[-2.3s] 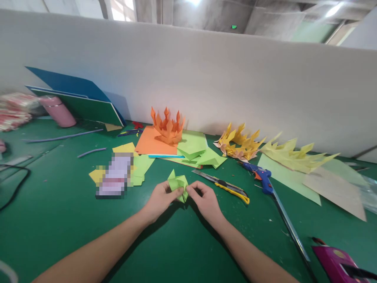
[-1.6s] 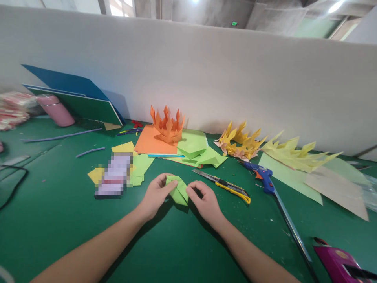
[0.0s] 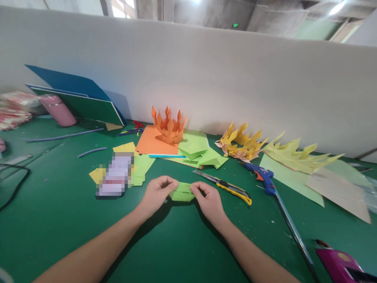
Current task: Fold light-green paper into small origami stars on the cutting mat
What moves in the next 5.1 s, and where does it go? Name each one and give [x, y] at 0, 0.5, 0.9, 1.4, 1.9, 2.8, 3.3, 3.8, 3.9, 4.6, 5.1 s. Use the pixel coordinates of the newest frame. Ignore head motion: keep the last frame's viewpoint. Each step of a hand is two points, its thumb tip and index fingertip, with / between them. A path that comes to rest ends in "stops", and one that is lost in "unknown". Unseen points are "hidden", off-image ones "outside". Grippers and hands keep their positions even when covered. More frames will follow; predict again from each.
left hand: [180, 182]/[177, 187] [182, 189]/[187, 193] [167, 196]/[179, 205] [178, 198]/[181, 191] [179, 197]/[184, 200] [179, 194]/[179, 199] [179, 193]/[179, 199] [177, 192]/[177, 197] [177, 192]/[177, 196] [178, 190]/[179, 197] [173, 188]/[178, 194]
right hand: [191, 186]/[189, 192] [189, 189]/[185, 193] [197, 195]/[185, 201] [191, 196]/[189, 188] [196, 192]/[183, 191] [187, 195]/[187, 200] [190, 193]/[190, 198] [190, 194]/[191, 198] [190, 194]/[192, 197] [191, 193]/[192, 197] [190, 193]/[185, 195]

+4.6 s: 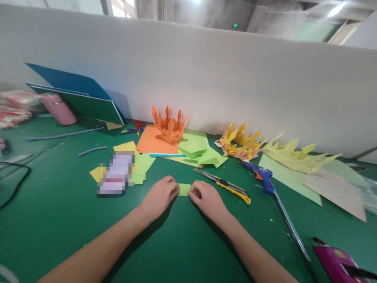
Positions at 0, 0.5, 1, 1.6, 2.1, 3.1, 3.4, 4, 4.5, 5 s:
left hand: [178, 189]/[179, 196] [173, 187]/[178, 193] [174, 192]/[177, 195] [175, 195]/[179, 200] [174, 197]/[179, 202] [180, 191]/[180, 184] [180, 190]/[182, 186] [177, 188]/[179, 192] [178, 189]/[178, 197] [178, 189]/[178, 197]
right hand: [191, 192]/[192, 196] [190, 192]/[184, 194] [190, 192]/[182, 195] [192, 190]/[192, 191] [193, 195]/[192, 190] [187, 189]/[184, 186] [188, 188]/[185, 186] [187, 189]/[185, 194] stops

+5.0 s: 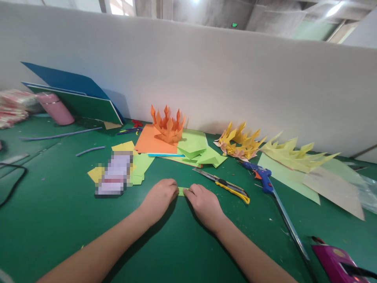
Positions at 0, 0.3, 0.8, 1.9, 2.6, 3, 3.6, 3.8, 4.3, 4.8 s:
folded light-green origami paper: [181, 192] [181, 192] [180, 192] [181, 192] [185, 192] [184, 190] [188, 186] [188, 186] [185, 189] [183, 191]
left hand: [177, 189]/[177, 197] [175, 189]/[176, 198] [175, 190]/[174, 198] [175, 195]/[178, 196] [183, 193]/[181, 194] [182, 192]/[182, 193] [185, 188]/[185, 191] [186, 188]/[186, 192] [185, 184]/[180, 195] [186, 187]/[180, 192]
right hand: [188, 193]/[184, 193] [188, 193]/[186, 193] [188, 193]/[185, 192] [186, 195]/[181, 188] [187, 194]/[184, 187] [187, 192]/[184, 193] [190, 190]/[188, 174] [189, 189]/[188, 175] [187, 189]/[182, 184] [186, 190]/[183, 188]

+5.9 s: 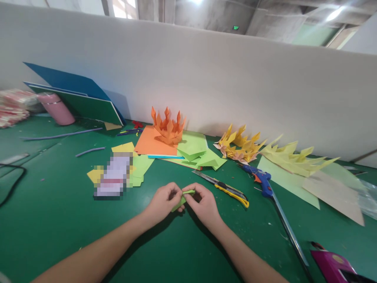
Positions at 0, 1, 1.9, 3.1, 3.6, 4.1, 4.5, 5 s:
folded light-green origami paper: [183, 199] [181, 192] [180, 188] [184, 190] [181, 192] stops
left hand: [187, 194]/[180, 198] [186, 189]/[179, 192] [182, 190]/[181, 186] [184, 187]/[184, 186] [183, 193]/[183, 188] [185, 192]/[182, 191] stops

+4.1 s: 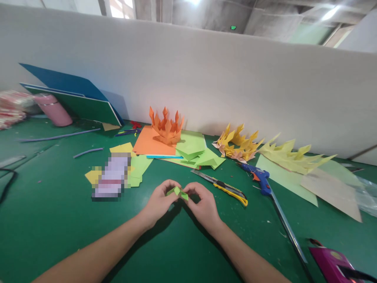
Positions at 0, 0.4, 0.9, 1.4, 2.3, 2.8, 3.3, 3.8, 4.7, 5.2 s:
left hand: [183, 191]/[180, 190] [184, 190]/[182, 191] [184, 195]/[181, 193] [185, 193]/[180, 192] [188, 192]/[183, 193] [188, 193]/[183, 193] [183, 195]/[176, 190] [184, 197]/[180, 190] [184, 192]/[175, 177] [188, 194]/[180, 183]
right hand: [184, 194]/[182, 195] [184, 194]/[182, 196] [184, 195]/[182, 194] [184, 195]/[181, 194] [186, 194]/[188, 194] [187, 190]/[190, 197] [184, 200]/[180, 185] [186, 195]/[182, 196] [183, 192]/[190, 189] [186, 191]/[195, 188]

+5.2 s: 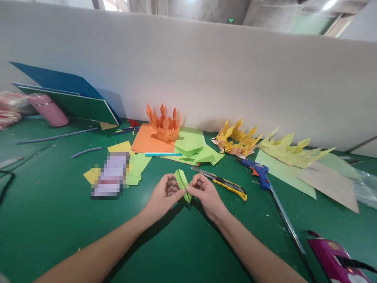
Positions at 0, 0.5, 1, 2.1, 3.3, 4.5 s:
left hand: [187, 190]/[179, 180] [184, 188]/[177, 186] [183, 186]/[178, 191] [185, 185]/[180, 184] [184, 189]/[180, 194] [184, 188]/[177, 193]
right hand: [185, 188]/[194, 185] [183, 185]/[183, 188] [180, 190]/[185, 194] [183, 187]/[184, 192] [182, 190]/[184, 181] [183, 191]/[183, 190]

